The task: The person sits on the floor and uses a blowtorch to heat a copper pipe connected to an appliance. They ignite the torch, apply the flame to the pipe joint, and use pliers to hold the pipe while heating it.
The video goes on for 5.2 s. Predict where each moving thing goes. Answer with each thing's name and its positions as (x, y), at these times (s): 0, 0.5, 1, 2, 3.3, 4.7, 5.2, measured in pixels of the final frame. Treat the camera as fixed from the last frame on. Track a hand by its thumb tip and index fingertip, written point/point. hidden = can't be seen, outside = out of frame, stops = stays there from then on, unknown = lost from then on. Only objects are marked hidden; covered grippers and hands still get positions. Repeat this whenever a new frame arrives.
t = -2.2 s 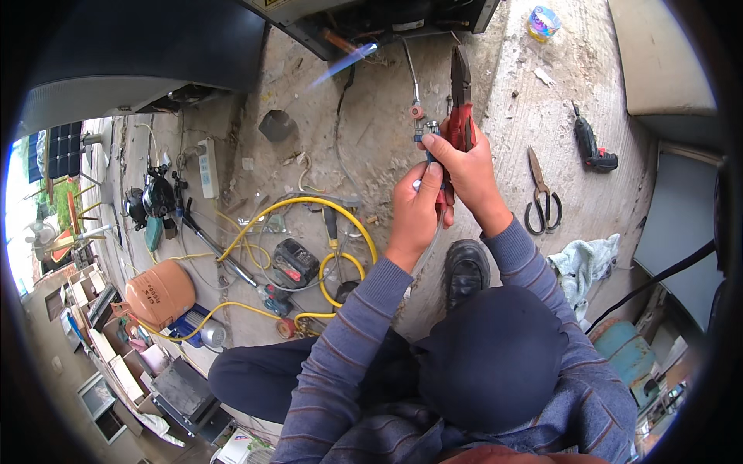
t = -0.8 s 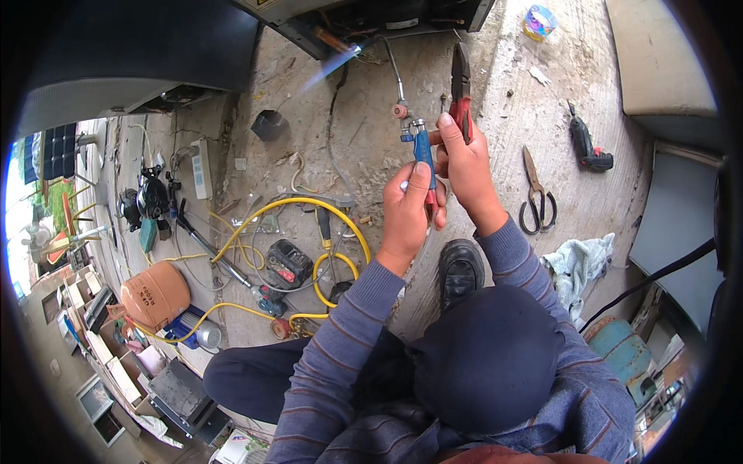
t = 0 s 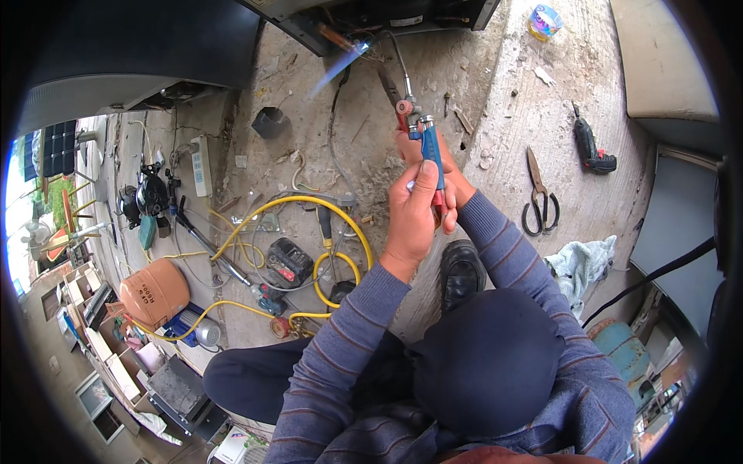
blue-handled gas torch: (426, 130) (426, 129) (425, 128) (423, 128) hidden (439, 149) (429, 184)
red-handled pliers: (398, 107) (395, 106) (392, 105) (389, 105) (385, 105) (390, 109) (449, 144)
small white lighter: (411, 186) (411, 185) (409, 184) (407, 183) hidden (418, 205) (408, 233)
right hand: (401, 135)/(398, 131) (394, 130)/(393, 131) (392, 131)/(392, 134) (388, 130)/(390, 138) (383, 136)/(378, 133) (385, 128)/(385, 143) (442, 167)/(439, 179)

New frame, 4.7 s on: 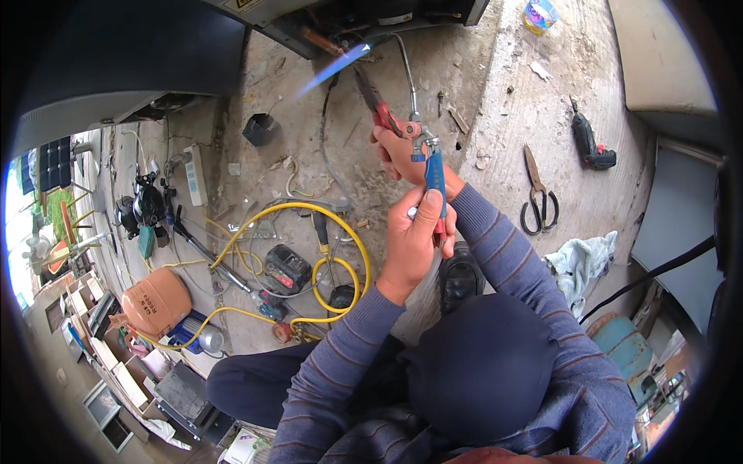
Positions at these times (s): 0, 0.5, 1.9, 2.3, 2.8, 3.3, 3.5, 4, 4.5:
blue-handled gas torch: (432, 153) (423, 188) (459, 190) (468, 186) (472, 170) (471, 196) (474, 196) (484, 194) (487, 188)
red-handled pliers: (381, 111) (444, 146) (515, 171) stops
small white lighter: (412, 212) (403, 240) (455, 197) (466, 197) (478, 197) (432, 220) (434, 220) (456, 227) (453, 226)
left hand: (431, 188)/(452, 197) (425, 220)/(437, 224) (477, 192)/(461, 172) (484, 194)/(470, 183) (481, 199)/(475, 184) (449, 228)/(450, 221) (451, 226)/(439, 217) (462, 231)/(453, 228) (464, 228)/(457, 225)
right hand: (377, 130)/(378, 146) (437, 168)/(435, 180) (453, 201)/(445, 201) (459, 199)/(447, 195) (455, 197)/(452, 193) (488, 200)/(500, 191) (509, 199)/(530, 180) (516, 197)/(528, 178) (517, 198)/(531, 179)

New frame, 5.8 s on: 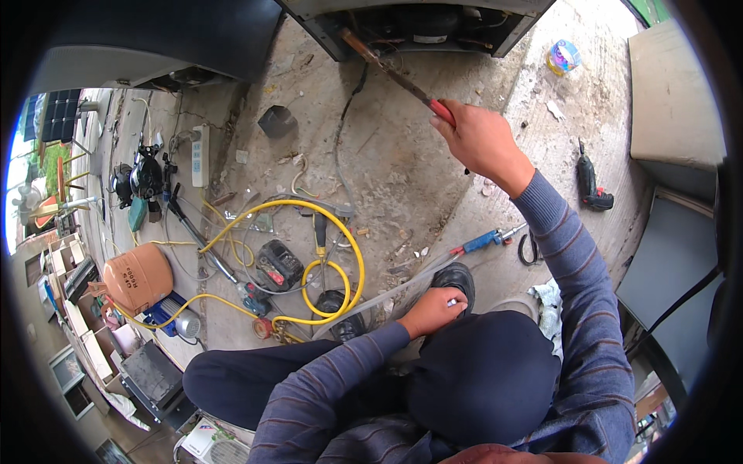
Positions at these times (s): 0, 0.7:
right hand: (437, 121)/(447, 113) (433, 126)/(443, 128)

